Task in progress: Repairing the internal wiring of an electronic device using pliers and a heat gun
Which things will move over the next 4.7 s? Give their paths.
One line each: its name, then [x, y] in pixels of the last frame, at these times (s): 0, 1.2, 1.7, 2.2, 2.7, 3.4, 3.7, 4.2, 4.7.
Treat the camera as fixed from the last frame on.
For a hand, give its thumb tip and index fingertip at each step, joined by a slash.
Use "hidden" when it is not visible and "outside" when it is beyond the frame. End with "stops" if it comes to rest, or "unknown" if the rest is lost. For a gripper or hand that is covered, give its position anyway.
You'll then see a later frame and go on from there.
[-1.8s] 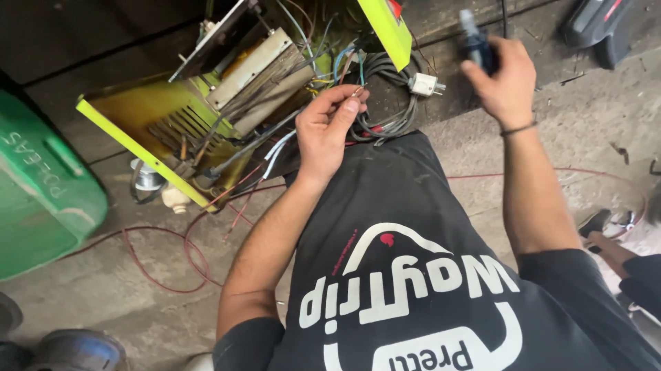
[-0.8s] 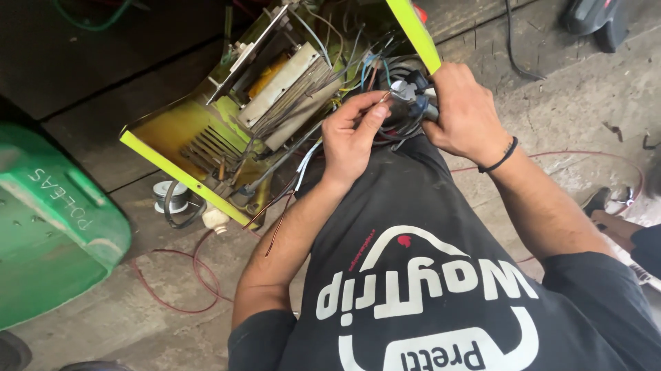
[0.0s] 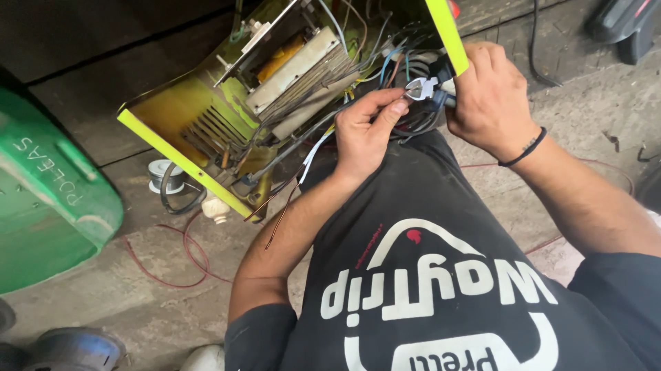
blue-handled cutting pliers: [438, 91] [497, 66] [511, 46] stops
white wire with paper tag: [401, 99] [392, 108] [403, 98] [396, 92] [397, 100] [391, 103] [390, 105] [395, 114] [395, 114]
left hand: [401, 103]/[401, 92] [405, 107]/[404, 90] [402, 107]/[402, 86] [392, 107]/[395, 87] [393, 110]/[397, 92] [390, 113]/[389, 98] [388, 114]/[391, 101] [384, 146]/[379, 121] [405, 145]/[401, 83]
right hand: [455, 96]/[458, 53] [513, 93]/[519, 53] [418, 98]/[409, 68] [411, 86]/[399, 77] [413, 86]/[399, 77] [406, 86]/[397, 86] [417, 88]/[395, 89] [447, 109]/[441, 102] [422, 178]/[418, 170]

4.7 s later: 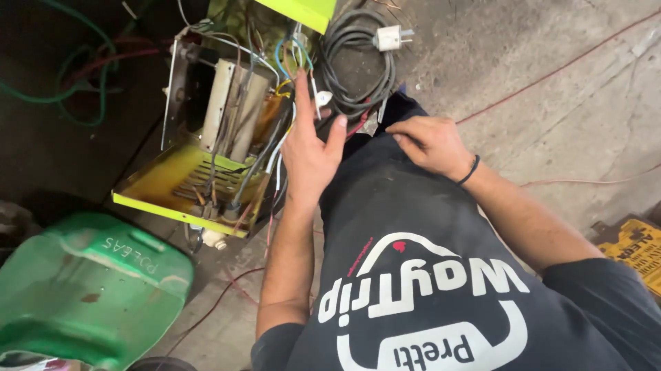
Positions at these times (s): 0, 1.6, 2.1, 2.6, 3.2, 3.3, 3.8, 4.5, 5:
left hand: [342, 118]/[296, 71] [299, 45]/[310, 47] unknown
right hand: [396, 136]/[389, 130] [506, 107]/[496, 102] [503, 102]/[494, 98] [496, 103]/[488, 100] [432, 126]/[425, 117] [423, 128]/[417, 119] [394, 139]/[388, 127] [403, 92]/[397, 86] [413, 81]/[404, 80]

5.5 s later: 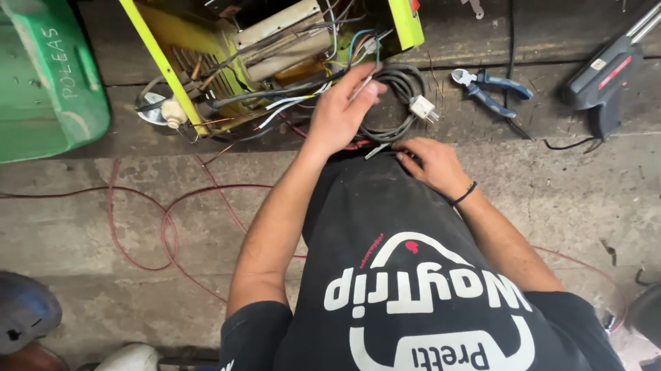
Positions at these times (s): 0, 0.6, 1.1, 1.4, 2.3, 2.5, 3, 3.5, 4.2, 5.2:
black soldering gun: [602, 77] [602, 77] [602, 77] [602, 77] [602, 77] [602, 76] [601, 73] [600, 70] [595, 67] [565, 187]
white wire with paper tag: [364, 87] [366, 91] [355, 89] [348, 89] stops
left hand: [373, 87]/[376, 67] [373, 71]/[382, 76] [365, 96]/[361, 72] [331, 127]/[331, 109] [330, 162]/[339, 157] [337, 168]/[347, 163] [341, 160]/[350, 154] [405, 161]/[406, 151] [437, 136]/[430, 130] [362, 157]/[359, 147]
right hand: [400, 155]/[395, 148] [406, 157]/[402, 151] [413, 155]/[416, 148] [413, 152]/[419, 148] [408, 146]/[419, 148] [409, 147]/[420, 149] [422, 137]/[430, 141] [608, 52]/[622, 31] [584, 85]/[609, 72] [498, 210]/[506, 183]

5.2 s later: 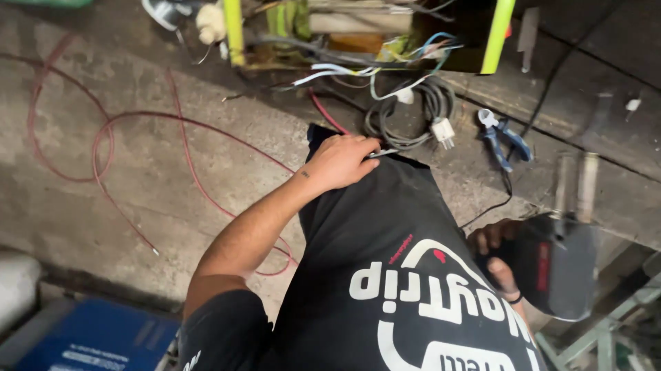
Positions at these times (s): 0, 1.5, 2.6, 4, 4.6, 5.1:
black soldering gun: [553, 263] [430, 266] [526, 259] [653, 260] [602, 240] [564, 239]
white spool of solder wire: [167, 8] outside [347, 188] [460, 153] stops
left hand: [376, 161]/[375, 150] outside [354, 205]/[341, 173] [448, 176]/[458, 167] [409, 139]/[420, 132] [369, 158]/[379, 138]
right hand: [492, 263]/[505, 241] [380, 258]/[392, 242] [450, 258]/[448, 236] [576, 269]/[574, 239] [542, 269]/[526, 239] [514, 271]/[498, 256]

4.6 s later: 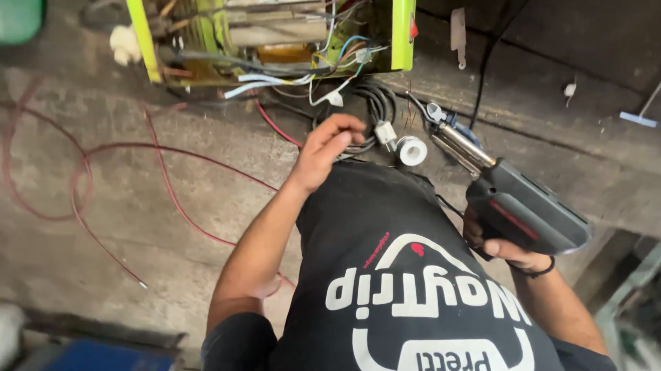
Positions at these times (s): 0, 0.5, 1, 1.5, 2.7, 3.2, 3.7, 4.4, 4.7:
black soldering gun: [525, 209] [495, 221] [534, 210] [561, 226] [573, 239] [572, 236] stops
left hand: [349, 135]/[360, 127] [320, 159]/[327, 138] [373, 156]/[380, 150] [393, 163]/[405, 162] [413, 148]/[424, 144] stops
right hand: [488, 248]/[472, 221] [459, 254]/[448, 241] [501, 250]/[485, 233] [541, 266]/[513, 244] [556, 272]/[520, 238] [553, 269]/[519, 234] [560, 268]/[524, 233] [554, 268]/[517, 230] [554, 267]/[520, 235]

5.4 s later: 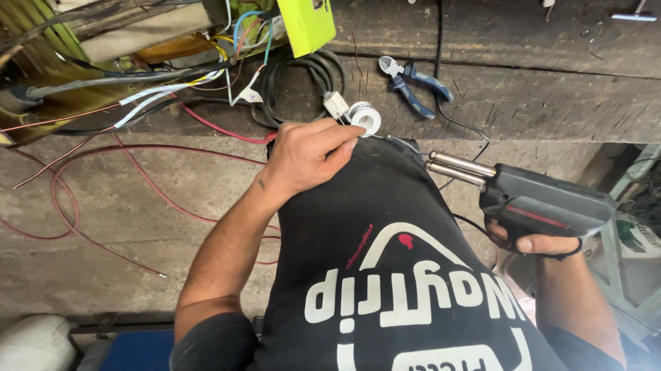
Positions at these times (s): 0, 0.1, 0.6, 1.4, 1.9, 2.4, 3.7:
black soldering gun: [546, 204] [541, 205] [540, 206] [537, 206] [539, 205] [538, 203] [478, 173]
white spool of solder wire: [364, 118] [363, 119] [363, 119] [363, 120] [363, 120] [362, 121] [333, 127]
left hand: [349, 137]/[360, 131] [349, 137]/[359, 133] [348, 139]/[359, 133] [348, 138]/[358, 134] [348, 138]/[358, 133] [345, 138]/[353, 130] [230, 117]/[223, 108]
right hand: [522, 246]/[490, 205] [520, 247]/[486, 204] [519, 247]/[483, 205] [518, 247]/[484, 203] [518, 247]/[483, 204] [516, 245]/[482, 200] [436, 193]/[423, 168]

